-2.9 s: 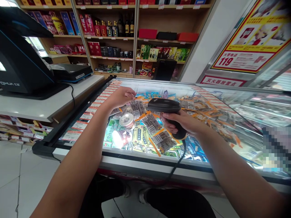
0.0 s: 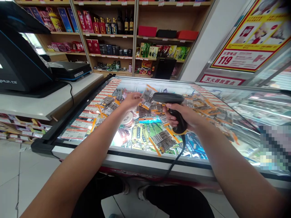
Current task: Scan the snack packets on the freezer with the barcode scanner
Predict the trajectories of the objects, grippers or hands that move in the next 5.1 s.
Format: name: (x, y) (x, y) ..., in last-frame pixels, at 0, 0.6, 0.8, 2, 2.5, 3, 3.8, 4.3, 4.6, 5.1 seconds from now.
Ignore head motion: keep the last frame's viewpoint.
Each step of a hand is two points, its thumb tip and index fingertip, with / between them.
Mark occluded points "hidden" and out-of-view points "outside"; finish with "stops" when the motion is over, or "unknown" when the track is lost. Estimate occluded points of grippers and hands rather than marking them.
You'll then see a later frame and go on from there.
black corded barcode scanner: (173, 108) (173, 108) (174, 107) (170, 107) (168, 110) (170, 107) (169, 108) (167, 111) (169, 108) (172, 108)
orange-edged snack packet: (147, 96) (138, 89) (121, 97) hidden hidden hidden hidden hidden hidden hidden
orange-edged snack packet: hidden (144, 110) (144, 110) (143, 105) (135, 95) (123, 104) hidden hidden hidden hidden
orange-edged snack packet: hidden hidden hidden hidden hidden (140, 106) (142, 104) (132, 104) (126, 103) hidden
left hand: (144, 101)/(143, 97) (133, 94)/(134, 91) (122, 98)/(120, 96) (142, 104)/(141, 94) (135, 94)/(134, 85) (124, 97)/(125, 91) (138, 105)/(135, 99) unknown
right hand: (164, 105)/(166, 111) (164, 104)/(166, 111) (166, 103)/(164, 108) (166, 99)/(163, 107) (165, 104)/(163, 114) (166, 99)/(164, 108) (164, 100)/(163, 109) (162, 103)/(163, 114) (165, 100)/(163, 108) (166, 99)/(164, 107)

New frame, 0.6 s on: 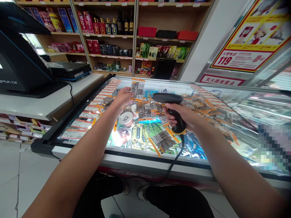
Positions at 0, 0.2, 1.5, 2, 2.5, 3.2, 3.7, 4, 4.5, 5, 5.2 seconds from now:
black corded barcode scanner: (172, 108) (173, 107) (170, 107) (167, 110) (170, 107) (169, 108) (167, 111) (169, 108) (171, 108) (168, 111) (168, 110)
orange-edged snack packet: (138, 89) (121, 97) hidden hidden hidden hidden hidden hidden hidden hidden hidden
orange-edged snack packet: (144, 110) (144, 110) (143, 105) (134, 95) (123, 104) hidden hidden hidden hidden hidden hidden
orange-edged snack packet: hidden hidden hidden hidden (140, 106) (141, 104) (132, 104) (126, 104) hidden hidden hidden
orange-edged snack packet: hidden hidden hidden hidden hidden hidden hidden hidden (147, 108) (142, 105) (141, 103)
left hand: (133, 94)/(133, 92) (122, 98)/(119, 96) (141, 104)/(140, 94) (135, 94)/(134, 85) (124, 97)/(125, 92) (138, 105)/(134, 99) unknown
right hand: (164, 105)/(166, 111) (165, 103)/(164, 109) (166, 99)/(162, 107) (165, 105)/(163, 114) (165, 100)/(163, 109) (164, 100)/(163, 109) (162, 103)/(162, 114) (164, 100)/(163, 108) (165, 99)/(164, 107) (162, 104)/(163, 112) (162, 103)/(164, 112)

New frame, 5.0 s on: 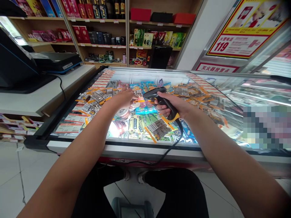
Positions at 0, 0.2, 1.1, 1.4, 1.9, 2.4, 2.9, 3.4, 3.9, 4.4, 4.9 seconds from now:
black corded barcode scanner: (163, 99) (163, 98) (173, 90) (169, 94) (165, 102) (165, 102) (171, 92) (169, 96) (166, 93) (168, 95) (172, 90)
orange-edged snack packet: (159, 129) (159, 129) (161, 130) (141, 107) (138, 104) (139, 99) (126, 95) hidden hidden hidden hidden
orange-edged snack packet: hidden hidden hidden hidden hidden hidden hidden (156, 106) (151, 98) (138, 81) (120, 90)
left hand: (133, 101)/(137, 99) (133, 101)/(137, 98) (155, 134)/(153, 123) (131, 105)/(137, 100) (132, 108)/(140, 105) (138, 105)/(137, 98) (132, 99)/(133, 94) (152, 104)/(153, 100) (144, 97)/(147, 95) (138, 89)/(136, 88) (128, 96)/(124, 90)
right hand: (157, 92)/(158, 101) (157, 91)/(159, 100) (170, 78)/(167, 88) (163, 86)/(161, 95) (160, 103)/(158, 105) (158, 98)/(161, 104) (165, 86)/(165, 93) (159, 91)/(163, 97) (161, 85)/(161, 95) (162, 86)/(161, 98) (169, 79)/(166, 90)

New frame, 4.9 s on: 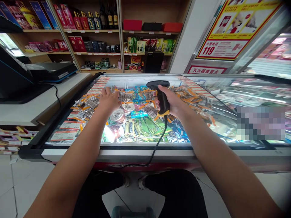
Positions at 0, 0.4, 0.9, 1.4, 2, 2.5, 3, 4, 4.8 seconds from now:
black corded barcode scanner: (161, 93) (159, 95) (157, 100) (159, 95) (154, 98) (156, 103) (160, 95) (160, 90) (156, 104)
orange-edged snack packet: (151, 111) (148, 110) (136, 99) (118, 98) hidden hidden hidden hidden hidden
orange-edged snack packet: hidden hidden hidden hidden (141, 104) (134, 101) hidden hidden hidden
orange-edged snack packet: hidden hidden hidden hidden hidden hidden hidden (144, 103) (135, 108)
left hand: (122, 101)/(118, 96) (148, 111)/(140, 107) (134, 100)/(134, 93) (116, 96)/(117, 88) (139, 109)/(140, 103) (136, 107)/(134, 103) (134, 105)/(131, 102) (141, 105)/(141, 106) (131, 98)/(130, 101)
right hand: (157, 84)/(155, 94) (155, 87)/(154, 97) (150, 94)/(153, 104) (153, 91)/(155, 97) (149, 97)/(151, 99) (151, 101)/(153, 107) (157, 92)/(156, 97) (157, 85)/(154, 91) (150, 103)/(153, 108)

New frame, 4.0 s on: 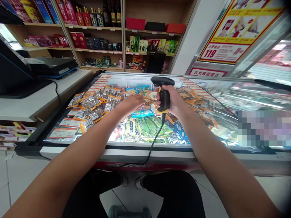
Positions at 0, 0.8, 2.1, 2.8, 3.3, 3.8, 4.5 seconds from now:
black corded barcode scanner: (164, 90) (159, 104) (162, 98) (170, 87) (162, 105) (164, 105) (166, 106)
orange-edged snack packet: (146, 103) (137, 108) hidden hidden hidden hidden hidden
orange-edged snack packet: hidden hidden hidden (146, 99) (134, 105) (131, 104) (130, 103)
left hand: (143, 105)/(143, 106) (133, 97)/(132, 101) (146, 115)/(145, 113) (141, 96)/(142, 97) (137, 101)/(133, 100) (133, 98)/(127, 96) (131, 96)/(125, 95)
right hand: (161, 85)/(158, 91) (154, 103)/(156, 108) (156, 95)/(160, 102) (171, 78)/(162, 90) (158, 103)/(158, 108) unknown

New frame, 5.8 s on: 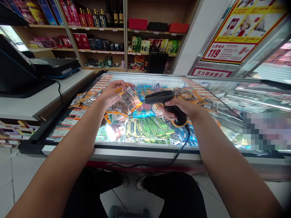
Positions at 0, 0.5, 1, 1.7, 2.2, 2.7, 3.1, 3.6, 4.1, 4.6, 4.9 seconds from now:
black corded barcode scanner: (167, 103) hidden hidden (163, 100) (166, 93) (172, 93) (163, 99) (169, 93) (163, 101) (163, 99) (165, 96)
orange-edged snack packet: (130, 99) (129, 97) (128, 95) (106, 86) hidden hidden hidden hidden hidden hidden hidden
orange-edged snack packet: hidden hidden hidden hidden (149, 112) (139, 96) (136, 97) (124, 95) hidden hidden hidden
orange-edged snack packet: hidden hidden hidden hidden hidden hidden hidden hidden hidden (157, 102) (150, 109)
left hand: (132, 88)/(124, 90) (130, 88)/(123, 89) (126, 84)/(121, 88) (105, 90)/(110, 90) (140, 119)/(145, 106) (134, 90)/(135, 93) (131, 90)/(133, 94) (120, 84)/(122, 90) (137, 100)/(138, 100) (148, 114)/(151, 109) (149, 116)/(154, 109)

